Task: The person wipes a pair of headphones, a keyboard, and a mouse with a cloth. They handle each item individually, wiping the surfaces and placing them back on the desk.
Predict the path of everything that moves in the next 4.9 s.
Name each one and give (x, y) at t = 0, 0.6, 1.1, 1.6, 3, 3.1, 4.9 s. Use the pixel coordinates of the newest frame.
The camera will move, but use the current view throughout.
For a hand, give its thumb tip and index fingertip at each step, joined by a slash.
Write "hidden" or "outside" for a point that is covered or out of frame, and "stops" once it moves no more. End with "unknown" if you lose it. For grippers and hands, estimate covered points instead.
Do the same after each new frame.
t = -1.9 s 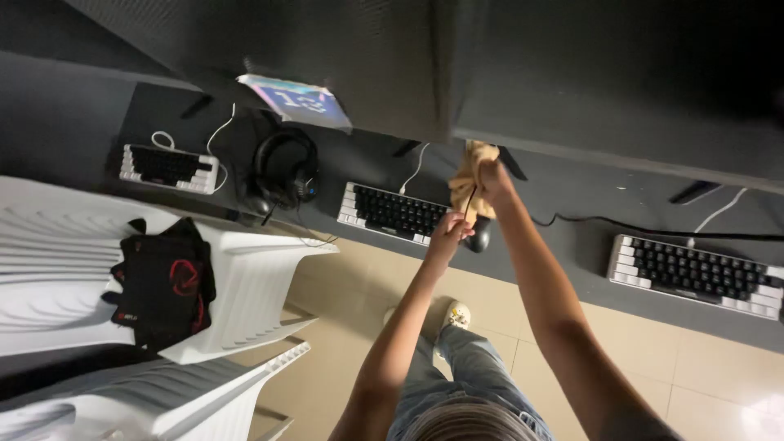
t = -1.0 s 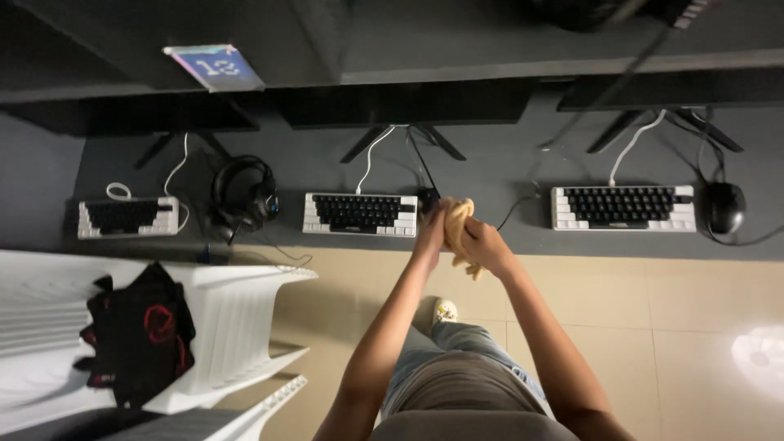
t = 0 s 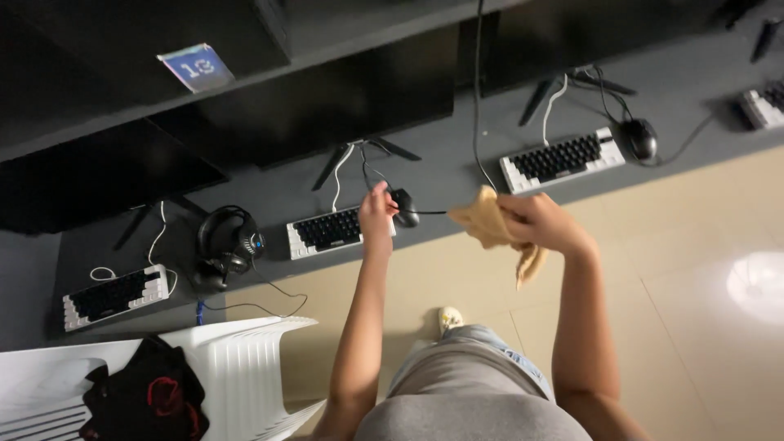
tan cleaning cloth: (490, 224) (514, 199) (460, 223) (444, 239) (401, 190) (387, 191) (412, 147)
black headphones with microphone: outside outside outside outside outside outside (336, 175)
left hand: (379, 189)/(387, 185) (405, 198)/(402, 197) (438, 224)/(440, 215) (439, 250)/(438, 243) (375, 236)/(379, 215) (365, 206)/(365, 196) (309, 189)/(323, 155)
right hand: (499, 221)/(503, 221) (522, 198)/(509, 181) (452, 230)/(451, 217) (433, 232)/(436, 210) (382, 189)/(381, 175) (367, 186)/(366, 179) (385, 212)/(387, 170)

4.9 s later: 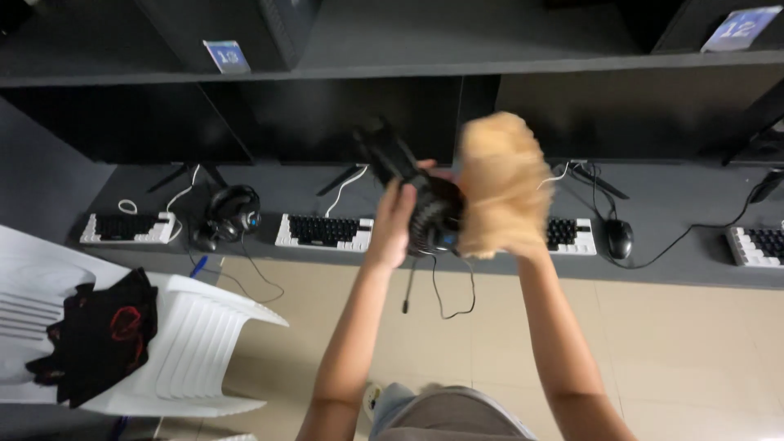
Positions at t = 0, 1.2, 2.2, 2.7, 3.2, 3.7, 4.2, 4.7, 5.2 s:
tan cleaning cloth: (502, 184) (482, 252) (543, 275) (567, 274) (518, 300) (463, 334) (492, 317) (471, 300) (490, 310)
black headphones with microphone: (416, 190) (470, 240) (506, 229) (517, 221) (516, 242) (532, 266) (548, 292) (550, 284) (557, 275)
left hand: (406, 185)/(423, 165) (468, 255)/(470, 252) (463, 226)/(467, 210) (533, 260)/(535, 233) (494, 250)/(504, 236) (515, 309)/(504, 261) (513, 310)/(501, 273) (496, 288)/(489, 250) (491, 262)/(491, 228)
right hand: (458, 230)/(471, 197) (473, 250)/(488, 215) (563, 264)/(518, 241) (543, 273)/(556, 263) (550, 258)/(525, 243) (493, 268)/(472, 262) (495, 259)/(482, 250) (476, 295)/(467, 278) (460, 327)/(459, 300)

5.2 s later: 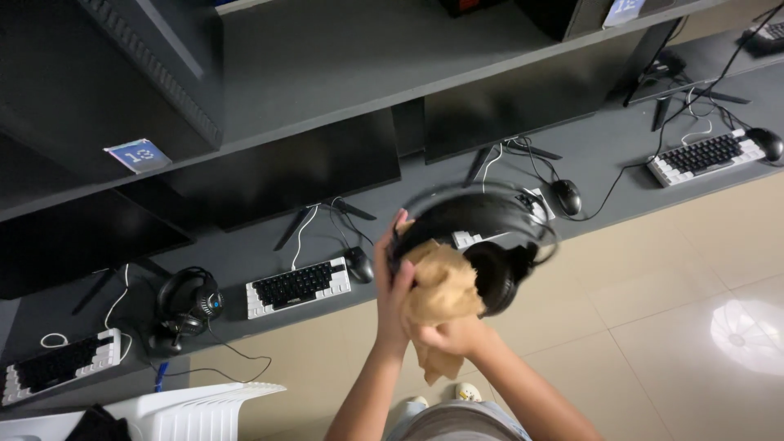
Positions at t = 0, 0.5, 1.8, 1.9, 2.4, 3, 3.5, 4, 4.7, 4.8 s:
tan cleaning cloth: (441, 298) (435, 285) (422, 270) (429, 268) (433, 292) (452, 289) (429, 276) (489, 240) (401, 286) (402, 287)
black headphones with microphone: (475, 247) (445, 218) (433, 221) (438, 229) (455, 243) (478, 259) (438, 233) (411, 245) (409, 255) (409, 258)
left hand: (410, 263)/(401, 229) (395, 235)/(394, 219) (389, 248)/(376, 233) (395, 250)/(388, 234) (415, 256)/(407, 234) (451, 280)/(442, 259) (392, 238)/(390, 229) (404, 254)/(389, 244) (397, 273)/(384, 262) (397, 277)/(383, 264)
right hand: (420, 326)/(410, 302) (416, 289)/(418, 251) (418, 278)/(410, 260) (412, 268)/(404, 253) (419, 259)/(404, 258) (413, 275)/(416, 254) (409, 288)/(407, 290) (444, 262)/(438, 249) (401, 295)/(395, 267) (401, 296)/(392, 268)

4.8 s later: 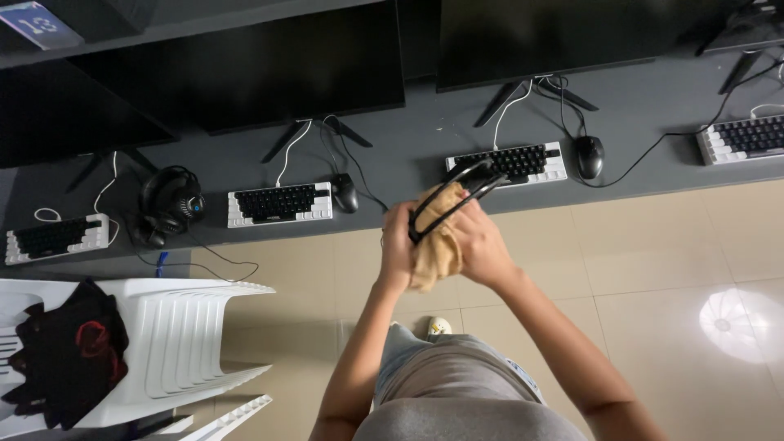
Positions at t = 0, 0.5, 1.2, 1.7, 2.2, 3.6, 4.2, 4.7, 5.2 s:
tan cleaning cloth: (437, 239) (429, 227) (428, 230) (469, 206) (489, 188) (502, 229) (499, 223) (471, 208) (449, 182)
black headphones with microphone: (448, 208) (419, 211) (409, 214) (442, 185) (501, 135) (466, 139) (294, 137) stops
left hand: (431, 226)/(419, 210) (418, 235)/(402, 214) (426, 234)/(408, 197) (453, 227)/(440, 191) (472, 186)/(464, 157) (478, 190)/(468, 164) (444, 187)/(439, 162) (424, 185)/(418, 166) (423, 159)/(410, 132)
right hand: (433, 248)/(431, 218) (426, 244)/(423, 203) (426, 234)/(417, 218) (453, 207)/(457, 180) (479, 186)/(486, 157) (490, 217)/(494, 227) (492, 228)/(494, 212) (477, 232)/(470, 207) (452, 179)/(448, 165)

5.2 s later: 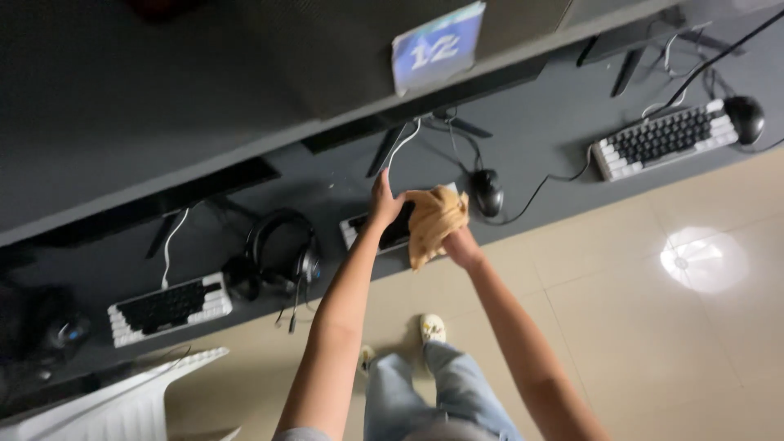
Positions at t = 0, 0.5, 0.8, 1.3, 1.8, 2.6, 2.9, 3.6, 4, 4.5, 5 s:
tan cleaning cloth: (435, 220) (419, 213) (413, 185) (411, 169) (418, 150) (398, 202) (393, 188) (385, 201) (397, 196) (380, 205) (402, 193)
black and white keyboard: (394, 223) (394, 223) (394, 223) (394, 223) (394, 223) (394, 223) (394, 223) (389, 191) (380, 193) (351, 210) (362, 213)
left hand: (404, 191)/(386, 166) (410, 161)/(405, 164) (403, 213)/(399, 217) (407, 192)/(406, 189) (408, 196)/(411, 199) (387, 169)/(388, 171) (378, 146)/(383, 141) (373, 246)/(354, 203) (376, 250)/(352, 209) (395, 251)/(343, 200) (416, 240)/(381, 187)
right hand: (439, 218)/(432, 203) (437, 192)/(417, 186) (414, 176)/(407, 168) (418, 155)/(411, 148) (423, 120)/(418, 113) (377, 221)/(371, 211) (378, 197)/(377, 169) (365, 229)/(363, 218) (376, 201)/(383, 196) (368, 237)/(356, 209) (386, 224)/(379, 197)

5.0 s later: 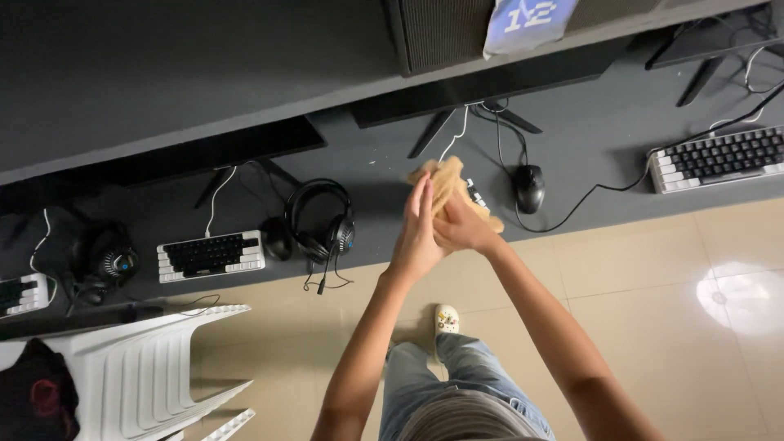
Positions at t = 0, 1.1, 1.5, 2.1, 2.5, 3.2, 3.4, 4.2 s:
tan cleaning cloth: (447, 190) (453, 209) (438, 206) (459, 189) (444, 190) (499, 218) (494, 220) (561, 221)
black and white keyboard: (451, 206) (440, 207) (434, 208) (436, 205) (437, 206) (443, 219) (440, 208) (504, 222)
left hand: (455, 239)/(432, 181) (413, 215)/(392, 201) (405, 211)/(399, 200) (418, 221)/(403, 203) (420, 223)/(410, 195) (394, 229)/(398, 198) (386, 224)/(388, 211) (416, 249)/(417, 240)
right hand: (426, 218)/(422, 191) (440, 226)/(438, 198) (422, 236)/(417, 203) (444, 195)/(450, 158) (434, 186)/(447, 185) (485, 201)/(488, 192) (499, 203)/(498, 195) (554, 212)/(547, 202)

